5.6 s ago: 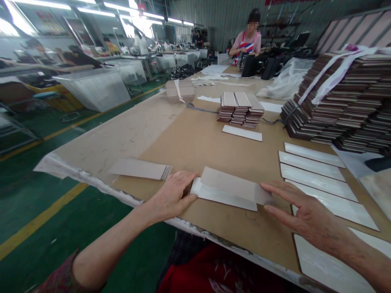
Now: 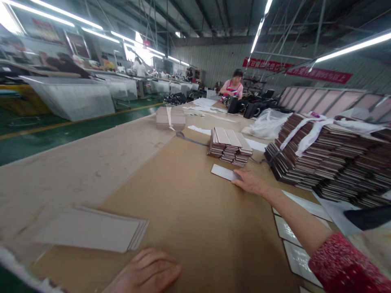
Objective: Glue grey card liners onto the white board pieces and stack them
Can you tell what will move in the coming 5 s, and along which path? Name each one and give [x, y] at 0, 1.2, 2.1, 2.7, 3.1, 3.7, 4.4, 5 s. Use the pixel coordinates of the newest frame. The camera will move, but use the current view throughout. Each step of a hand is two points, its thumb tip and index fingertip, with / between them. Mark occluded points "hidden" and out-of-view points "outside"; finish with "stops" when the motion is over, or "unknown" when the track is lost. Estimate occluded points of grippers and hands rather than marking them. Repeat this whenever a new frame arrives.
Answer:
grey card liner: [87, 230] [115, 227] outside [230, 249] [226, 288] outside outside outside
white board piece: [229, 174] outside outside outside outside outside outside outside
right hand: [235, 181]/[235, 174] outside outside outside/[262, 259] outside/[258, 280] outside/[243, 279] outside/[241, 281] outside/[241, 284]

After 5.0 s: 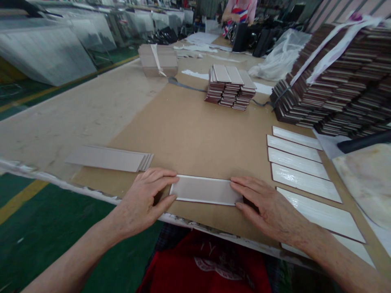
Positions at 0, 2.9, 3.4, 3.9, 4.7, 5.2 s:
grey card liner: [205, 190] [251, 72] [250, 73] hidden hidden hidden
white board piece: [205, 191] [251, 72] [250, 73] hidden hidden hidden
white board piece: [339, 250] [339, 250] [339, 250] [339, 250] [307, 255] [229, 202]
right hand: [241, 202]/[231, 185] [254, 84]/[260, 78] [249, 88]/[251, 84] outside/[373, 206] [343, 292]/[343, 269] [257, 228]/[247, 208]

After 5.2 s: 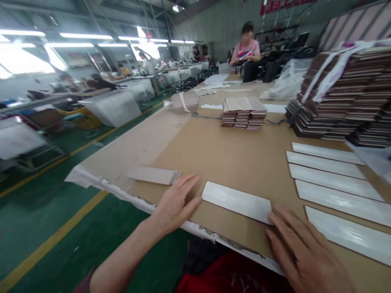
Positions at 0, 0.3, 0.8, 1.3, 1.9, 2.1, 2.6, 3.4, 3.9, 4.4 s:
grey card liner: [150, 174] [157, 175] [156, 175] [161, 173] [234, 207] [267, 182] [235, 195] [231, 194] stops
white board piece: [238, 202] [235, 199] [235, 199] [235, 199] [235, 199] [235, 199] [230, 199] [230, 196] stops
left hand: [195, 196]/[197, 178] [156, 183]/[165, 169] [153, 182]/[162, 171] [160, 183]/[165, 169] [216, 215]/[227, 185] [202, 195]/[207, 172] [202, 198]/[207, 180] [202, 195]/[208, 182] [204, 195]/[210, 189] [204, 197]/[210, 190]
right hand: [278, 243]/[265, 222] [284, 247]/[265, 228] [281, 244]/[263, 224] [283, 245]/[268, 222] [274, 232]/[259, 215] [306, 214]/[300, 195] [269, 213]/[262, 198] [264, 214]/[256, 200] [266, 214]/[256, 201] [264, 216]/[255, 206]

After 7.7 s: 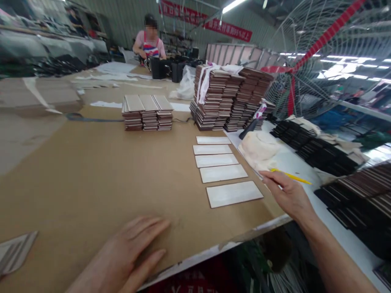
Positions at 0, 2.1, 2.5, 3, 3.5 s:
grey card liner: [6, 254] [25, 281] [120, 267] [169, 213] [163, 222]
white board piece: [235, 194] [147, 239] [152, 227] [160, 232] [158, 232]
left hand: [156, 251]/[166, 222] outside/[43, 249] [121, 283]/[136, 233] [115, 251]/[119, 218] [115, 249]/[118, 219]
right hand: [262, 179]/[256, 174] [176, 264]/[159, 242] [166, 264]/[153, 249] [200, 219]/[193, 205] [194, 220]/[185, 210]

